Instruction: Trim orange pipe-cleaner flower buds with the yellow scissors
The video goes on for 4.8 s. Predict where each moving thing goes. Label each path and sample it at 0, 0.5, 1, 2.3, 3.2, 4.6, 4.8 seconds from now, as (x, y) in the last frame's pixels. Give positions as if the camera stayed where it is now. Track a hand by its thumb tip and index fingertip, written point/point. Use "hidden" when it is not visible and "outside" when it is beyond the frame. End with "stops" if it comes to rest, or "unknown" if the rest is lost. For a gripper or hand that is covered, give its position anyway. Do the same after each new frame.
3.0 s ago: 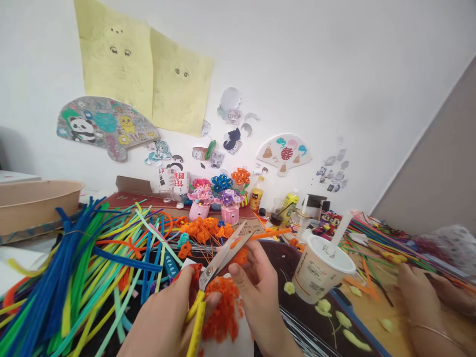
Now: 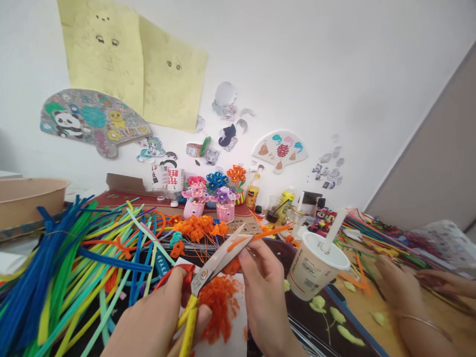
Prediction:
orange pipe-cleaner flower bud with stem: (250, 241) (250, 241) (247, 236) (242, 235) (238, 236) stops
left hand: (198, 298)/(193, 282) (198, 301)/(195, 287) (195, 297)/(190, 287) (185, 298)/(188, 283) (187, 293)/(189, 286) (191, 293)/(194, 290) (195, 292)/(193, 295)
right hand: (239, 247)/(232, 243) (239, 246)/(232, 245) (240, 243)/(235, 248) (237, 243)/(233, 250) (234, 245)/(232, 252) (235, 245)/(235, 257) (235, 247)/(233, 257)

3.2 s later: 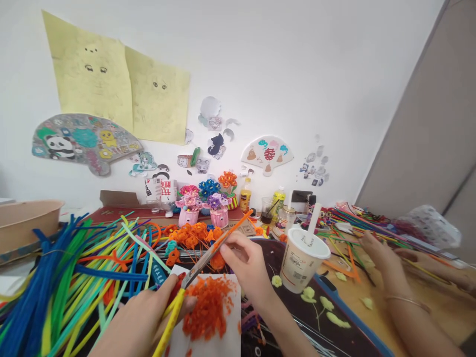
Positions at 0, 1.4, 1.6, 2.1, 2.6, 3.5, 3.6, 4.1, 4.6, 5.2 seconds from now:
yellow and red handled scissors: (186, 284) (188, 289) stops
orange pipe-cleaner flower bud with stem: (225, 238) (224, 238) (224, 240) (225, 240) (225, 241) (225, 242) (224, 246) (224, 246) (221, 250) (221, 251)
left hand: (183, 297)/(185, 291) (186, 296)/(189, 294) (189, 294)/(189, 299) (176, 303)/(185, 290) (176, 307)/(188, 295) (187, 298)/(190, 297) (190, 299)/(192, 297) (189, 298)/(194, 302) stops
right hand: (221, 247)/(220, 253) (222, 246)/(222, 257) (222, 247)/(221, 257) (223, 249)/(222, 260) (224, 249)/(224, 260) (227, 246)/(224, 251) (227, 247)/(226, 252) (225, 250)/(224, 260) (221, 257)/(219, 267) (227, 248)/(225, 256)

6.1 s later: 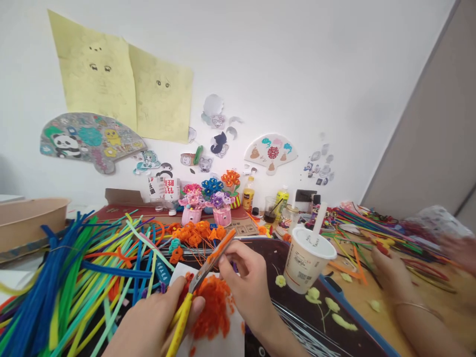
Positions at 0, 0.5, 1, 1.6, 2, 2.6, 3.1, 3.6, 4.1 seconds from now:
left hand: (192, 300)/(192, 299) (196, 297)/(196, 305) (198, 296)/(198, 308) (197, 299)/(201, 303) (195, 297)/(195, 311) (198, 301)/(196, 307) (191, 307)/(196, 300) (197, 301)/(197, 330) (196, 299)/(198, 317)
right hand: (222, 257)/(221, 266) (228, 246)/(227, 256) (224, 251)/(223, 260) (223, 254)/(222, 268) (225, 247)/(226, 252) (229, 249)/(230, 256) stops

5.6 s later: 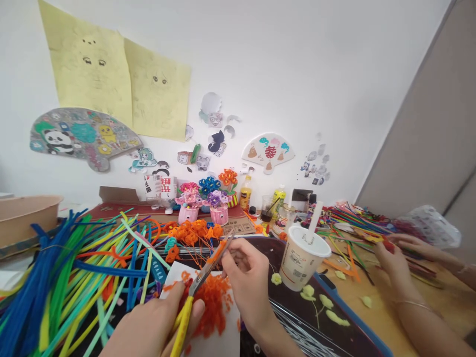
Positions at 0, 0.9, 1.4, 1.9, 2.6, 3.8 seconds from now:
yellow and red handled scissors: (193, 291) hidden hidden (195, 295) (181, 276) (170, 266)
orange pipe-cleaner flower bud with stem: (213, 263) (211, 265) (212, 265) (212, 266) (227, 259) (216, 272)
right hand: (221, 251)/(221, 261) (220, 255)/(219, 265) (221, 256)/(221, 268) (223, 255)/(221, 267) (244, 234)/(244, 241) (229, 246)/(231, 254)

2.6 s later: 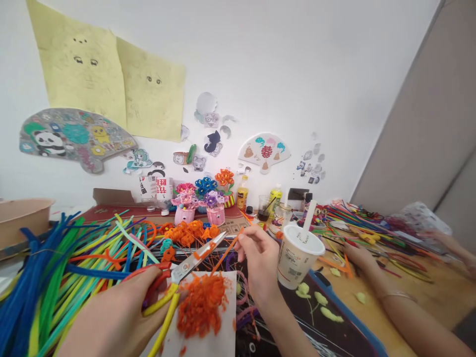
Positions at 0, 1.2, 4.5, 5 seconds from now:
yellow and red handled scissors: (176, 278) (164, 268) hidden (159, 269)
orange pipe-cleaner flower bud with stem: (222, 260) (211, 273) (219, 256) (218, 280)
left hand: (167, 292)/(163, 288) (195, 267)/(184, 282) unknown
right hand: (239, 234)/(239, 241) (223, 247)/(226, 254) (232, 238)/(229, 244) (222, 242)/(225, 246)

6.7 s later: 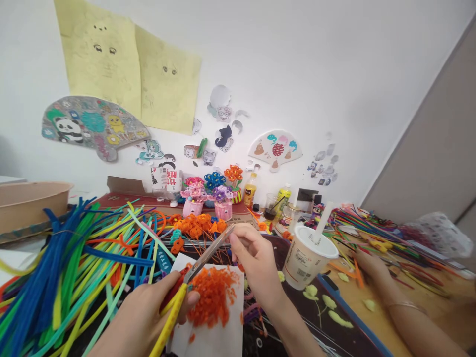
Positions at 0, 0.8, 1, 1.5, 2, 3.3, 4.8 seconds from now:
yellow and red handled scissors: (187, 279) (187, 279) (187, 281) (189, 283) (180, 271) (191, 280) (155, 260)
orange pipe-cleaner flower bud with stem: (239, 260) hidden hidden hidden hidden (240, 253) (223, 269)
left hand: (195, 291)/(183, 310) (195, 290)/(185, 314) (189, 291)/(181, 317) (192, 293)/(190, 310) (190, 282)/(185, 279) (192, 293)/(185, 315) (183, 257)/(176, 257)
right hand: (230, 234)/(225, 242) (231, 237)/(226, 243) (228, 239)/(225, 246) (231, 240)/(226, 247) (231, 237)/(227, 244) (236, 236)/(231, 242) (217, 247)/(213, 255)

